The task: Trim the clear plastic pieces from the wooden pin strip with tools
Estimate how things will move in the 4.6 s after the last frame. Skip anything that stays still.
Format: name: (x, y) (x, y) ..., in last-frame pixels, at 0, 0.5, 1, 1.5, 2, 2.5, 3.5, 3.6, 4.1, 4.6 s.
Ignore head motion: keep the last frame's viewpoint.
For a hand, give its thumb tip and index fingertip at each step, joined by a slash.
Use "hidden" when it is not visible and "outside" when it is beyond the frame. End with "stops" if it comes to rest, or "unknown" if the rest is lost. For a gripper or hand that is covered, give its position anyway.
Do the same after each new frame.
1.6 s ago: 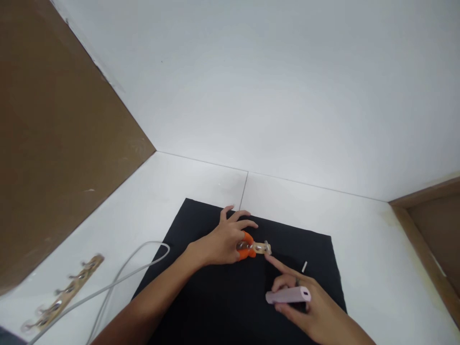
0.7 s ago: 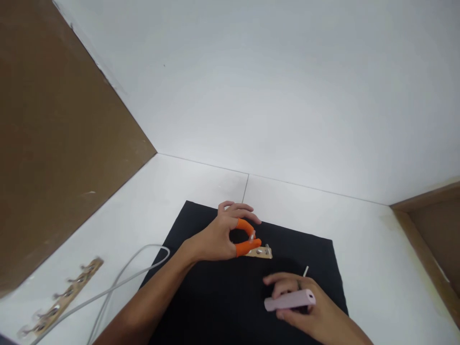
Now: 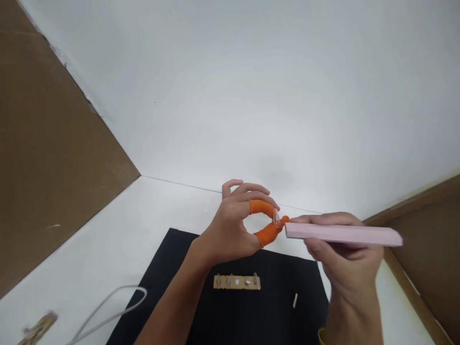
pink nail file block: (344, 234) (356, 239) (352, 232) (338, 249) (335, 243) (343, 224) (332, 252) (330, 262) (330, 253) (333, 254)
clear plastic nail tip on metal peg: (276, 218) (273, 226) stops
left hand: (280, 221)/(276, 222) (276, 228)/(271, 233) (270, 229)/(270, 233) stops
right hand: (302, 235)/(315, 224) (312, 245)/(327, 228) (316, 238)/(332, 223) (297, 250)/(311, 233) (300, 242)/(316, 229) (309, 227)/(327, 218) (298, 255)/(310, 239) (293, 268)/(301, 248) (291, 256)/(303, 242) (293, 256)/(304, 242)

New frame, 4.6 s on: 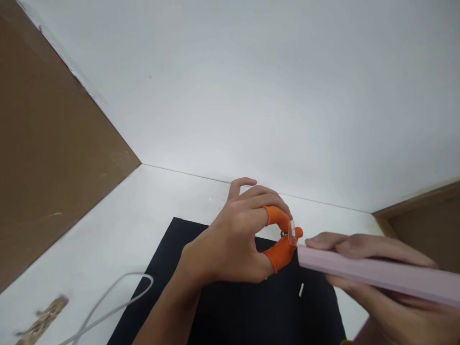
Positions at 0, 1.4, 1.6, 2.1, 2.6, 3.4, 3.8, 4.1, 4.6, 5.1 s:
pink nail file block: (379, 273) (382, 269) (388, 243) (388, 245) (390, 238) (378, 270) (372, 275) (385, 243) (415, 259) (396, 264)
clear plastic nail tip on metal peg: (292, 232) (290, 229) (289, 231) (291, 230) (291, 231) (291, 231) (290, 231) (291, 234) (280, 233) (248, 276)
left hand: (288, 232)/(288, 239) (288, 228)/(286, 236) (285, 230)/(286, 236) (286, 230)/(286, 236) (287, 230)/(287, 236) (288, 230)/(286, 237) (284, 233)/(285, 237) (286, 233)/(286, 240) (282, 239)/(276, 243) (244, 280)/(246, 284)
right hand: (318, 266)/(337, 254) (321, 262)/(343, 249) (328, 237)/(354, 231) (328, 243)/(359, 233) (329, 236)/(357, 228) (335, 257)/(364, 246) (310, 273)/(332, 259) (330, 241)/(358, 234) (345, 252)/(375, 238) (342, 256)/(352, 245)

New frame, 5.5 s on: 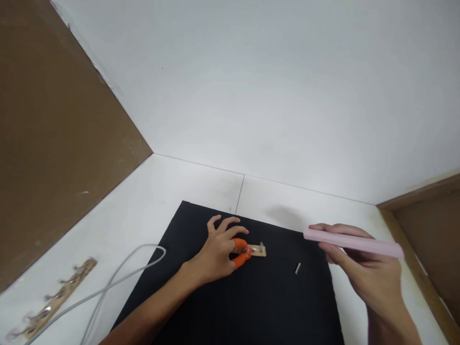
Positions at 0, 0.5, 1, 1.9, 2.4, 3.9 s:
pink nail file block: (353, 242) (345, 247) (336, 248) (300, 268) (289, 276) hidden
left hand: (245, 251)/(247, 252) (245, 250)/(245, 249) (248, 249)/(245, 247) (217, 275)/(219, 242) (209, 280)/(212, 255) (203, 291)/(208, 268)
right hand: (320, 240)/(325, 232) (315, 244)/(319, 238) (307, 246)/(310, 237) (292, 260)/(291, 267) (278, 276)/(277, 262) (256, 255)/(254, 237)

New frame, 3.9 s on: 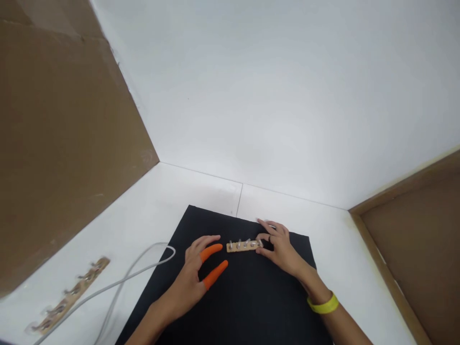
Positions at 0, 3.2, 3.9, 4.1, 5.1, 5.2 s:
wooden pin strip: (75, 294) (75, 292) (108, 258) (140, 235) (240, 235) (240, 232)
left hand: (220, 265)/(223, 247) (33, 332)/(27, 319) (75, 276)/(74, 271) (115, 244)/(115, 243) (224, 236)/(224, 229) (225, 237)/(224, 230)
right hand: (256, 245)/(254, 231) (305, 285)/(306, 271) (279, 249)/(271, 239) (275, 251)/(268, 241) (284, 258)/(281, 255) (284, 258)/(282, 255)

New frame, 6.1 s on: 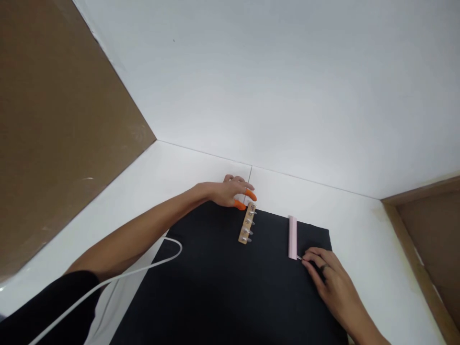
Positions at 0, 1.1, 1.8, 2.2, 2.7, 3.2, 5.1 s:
wooden pin strip: (247, 224) (251, 224) (249, 233) (248, 235) (253, 235) stops
small white stick tool: (300, 258) (300, 257) (300, 260) (299, 262) (300, 262) hidden (322, 266)
left hand: (245, 208)/(254, 204) (251, 218)/(253, 211) (238, 239)/(240, 219) (231, 241)/(230, 227) (235, 237)/(237, 230) (240, 238)/(239, 230) outside
right hand: (306, 261)/(303, 257) (308, 260)/(304, 255) (305, 264)/(301, 258) (302, 260)/(303, 264) (302, 267)/(303, 257) (295, 259)/(302, 263) (335, 280)/(322, 269)

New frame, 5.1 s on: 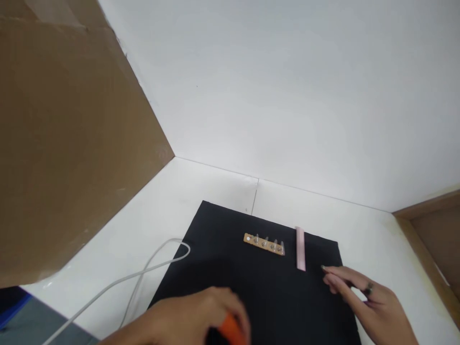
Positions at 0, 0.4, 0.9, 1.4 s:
clear plastic nail tip on metal peg: hidden (291, 165) (277, 171) (287, 178)
small white stick tool: (326, 269) (335, 194) (293, 172) (313, 180)
left hand: outside (295, 166)/(297, 168) (279, 173)/(281, 171) (291, 179)/(288, 181)
right hand: (333, 276)/(325, 271) (337, 197)/(333, 196) (299, 176)/(293, 175) (316, 184)/(311, 182)

